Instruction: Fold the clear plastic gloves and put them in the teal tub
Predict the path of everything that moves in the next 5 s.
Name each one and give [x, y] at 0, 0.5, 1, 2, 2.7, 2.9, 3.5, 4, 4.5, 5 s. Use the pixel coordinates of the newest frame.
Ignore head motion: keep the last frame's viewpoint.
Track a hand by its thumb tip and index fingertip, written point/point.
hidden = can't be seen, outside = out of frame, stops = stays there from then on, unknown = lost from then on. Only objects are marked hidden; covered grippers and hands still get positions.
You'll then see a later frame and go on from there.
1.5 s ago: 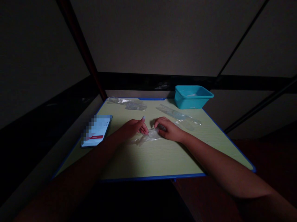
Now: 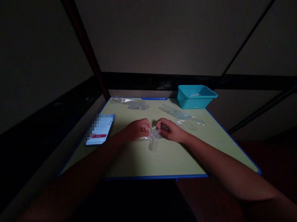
left hand: [151, 134]/[149, 130] [145, 128]/[147, 127] [144, 128]/[143, 129] [149, 133]/[149, 132] [153, 135]/[150, 133] [151, 133]/[150, 133] [153, 134]/[154, 130] [151, 132]/[153, 128] [152, 134]/[153, 128] [144, 128]/[147, 124]
right hand: [160, 131]/[158, 128] [160, 133]/[157, 133] [158, 133]/[157, 129] [158, 130]/[156, 126] [157, 132]/[155, 130] [157, 131]/[156, 131] [158, 129]/[154, 124] [159, 128]/[154, 124] [158, 128]/[154, 123] [155, 145]/[146, 127]

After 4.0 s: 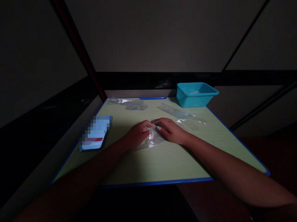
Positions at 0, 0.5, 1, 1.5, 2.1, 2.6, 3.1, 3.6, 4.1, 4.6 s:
clear plastic glove: [153, 138] [153, 139] [149, 140] [152, 147] [160, 140] [156, 136] [155, 134] [156, 135] [155, 133] [155, 132]
left hand: [151, 133]/[153, 130] [151, 136]/[152, 129] [143, 129]/[145, 125] [157, 135]/[159, 122] [167, 151]/[162, 130] [161, 142]/[156, 124] [159, 139]/[153, 125] [154, 138]/[149, 124] [152, 133]/[150, 119] [150, 135]/[146, 121]
right hand: [158, 129]/[153, 124] [158, 129]/[153, 124] [155, 148]/[145, 128] [154, 155]/[145, 137] [157, 136]/[152, 124] [158, 135]/[153, 125] [158, 132]/[153, 121] [161, 131]/[159, 119] [158, 133]/[155, 120] [163, 128]/[161, 117]

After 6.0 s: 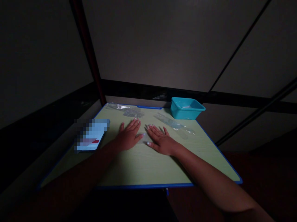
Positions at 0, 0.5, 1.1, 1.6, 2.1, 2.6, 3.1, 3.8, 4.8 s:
clear plastic glove: [145, 138] [147, 137] [143, 135] [147, 138] [144, 136] [152, 136] [152, 136] [153, 136] [155, 134]
left hand: [141, 133]/[140, 122] [143, 139]/[140, 126] [159, 159]/[158, 138] [153, 146]/[148, 132] [143, 139]/[130, 127] [146, 137]/[147, 131] [144, 138]/[144, 138] [143, 138]/[145, 138] [148, 146]/[152, 142]
right hand: [147, 144]/[147, 128] [152, 147]/[154, 132] [155, 138]/[154, 126] [154, 138]/[153, 126] [154, 137]/[153, 126] [163, 128]/[163, 127] [159, 134]/[164, 131] [163, 132]/[166, 134] [166, 125]/[166, 121]

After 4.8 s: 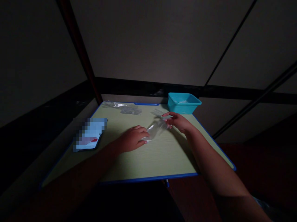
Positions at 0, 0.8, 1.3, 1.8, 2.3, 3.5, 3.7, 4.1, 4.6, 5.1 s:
clear plastic glove: [153, 130] [153, 131] [152, 132] [151, 131] [154, 126] [143, 136] [142, 135] [139, 138] stops
left hand: [146, 142]/[150, 138] [147, 143]/[151, 137] [148, 144]/[152, 136] [149, 145]/[152, 138] [150, 135]/[152, 134] [136, 114]/[146, 123] [136, 115]/[145, 124] [143, 131]/[140, 128] [137, 135]/[137, 129] [139, 130]/[137, 118]
right hand: [163, 121]/[163, 117] [162, 113]/[159, 124] [152, 132]/[154, 122] unknown

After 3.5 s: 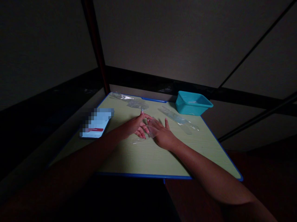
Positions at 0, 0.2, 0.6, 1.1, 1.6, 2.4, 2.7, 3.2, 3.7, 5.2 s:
clear plastic glove: [148, 132] [147, 131] [144, 134] [144, 133] [144, 133] [147, 131] [148, 130] [147, 130] [151, 130] [154, 126]
left hand: [144, 109]/[152, 120] [144, 110]/[151, 120] [149, 127]/[146, 124] [142, 130]/[143, 125] [145, 125]/[144, 113] [148, 136]/[148, 122] [149, 136]/[148, 122] [150, 137]/[147, 121] [150, 137]/[147, 121] [149, 132]/[156, 125]
right hand: [154, 134]/[146, 124] [155, 135]/[147, 122] [156, 136]/[148, 121] [153, 137]/[151, 120] [153, 135]/[150, 122] [149, 139]/[147, 125] [152, 136]/[151, 124] [151, 137]/[148, 124] [164, 121]/[161, 117] [165, 118]/[158, 118]

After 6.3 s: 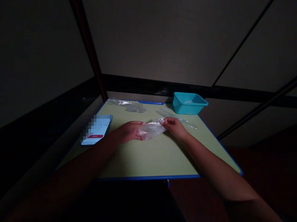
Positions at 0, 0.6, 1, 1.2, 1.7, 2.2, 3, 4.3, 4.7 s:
clear plastic glove: [151, 128] [156, 131] [151, 133] [155, 132] [155, 134] [156, 133] [156, 131] stops
left hand: [147, 124]/[149, 125] [151, 139]/[155, 134] [144, 125]/[146, 124] [150, 138]/[153, 135] [152, 142]/[154, 136] [153, 142]/[154, 137] [151, 142]/[155, 138] [153, 144]/[156, 138] [153, 144]/[157, 137]
right hand: [161, 123]/[164, 125] [160, 126]/[160, 125] [161, 128]/[159, 123] [161, 128]/[159, 124] [159, 128]/[159, 124] [159, 127]/[160, 129] [154, 136]/[152, 130] [157, 133]/[153, 125] [160, 135]/[152, 124]

